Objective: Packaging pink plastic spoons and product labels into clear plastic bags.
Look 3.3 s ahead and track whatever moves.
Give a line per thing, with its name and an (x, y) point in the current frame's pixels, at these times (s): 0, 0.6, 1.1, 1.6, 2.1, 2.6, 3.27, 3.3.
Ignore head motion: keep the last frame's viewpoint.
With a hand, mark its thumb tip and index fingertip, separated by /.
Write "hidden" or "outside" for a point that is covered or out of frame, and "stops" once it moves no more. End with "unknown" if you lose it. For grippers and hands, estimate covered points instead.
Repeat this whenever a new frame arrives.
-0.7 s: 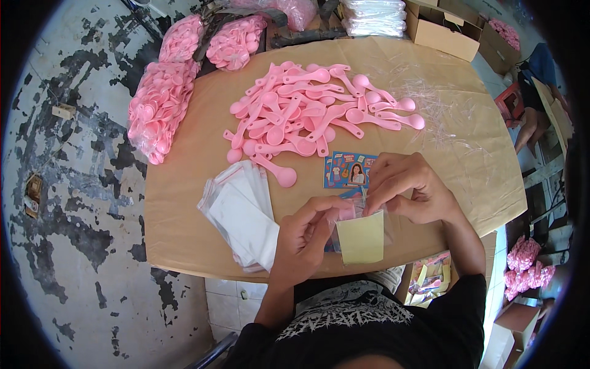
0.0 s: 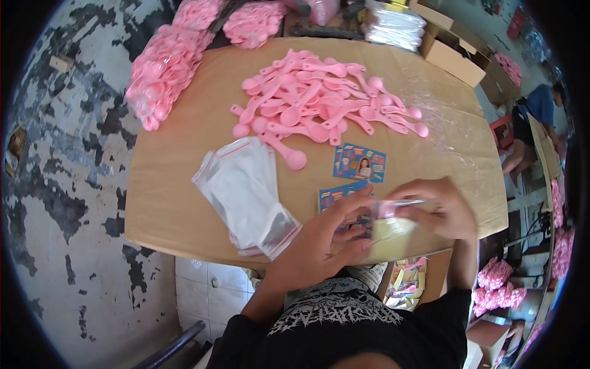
clear plastic bag: (252, 203) (255, 207) (302, 181) (290, 199) (292, 193) (326, 195) (349, 235) (348, 237)
blue illustrated label card: (347, 208) (347, 208) (347, 208) (357, 216) (346, 187) (330, 204) (323, 242) (323, 246)
left hand: (365, 239)/(364, 203) (259, 234)/(253, 216) (267, 237)/(260, 213) (285, 205)/(274, 179) (294, 196)/(282, 177) (356, 215)/(340, 182) (329, 234)/(324, 190) (338, 237)/(331, 198)
right hand: (404, 220)/(394, 199) (281, 204)/(292, 196) (303, 162)/(308, 166) (356, 193)/(355, 183) (361, 193)/(355, 187) (348, 207)/(338, 197) (340, 223)/(345, 219) (339, 226)/(343, 221)

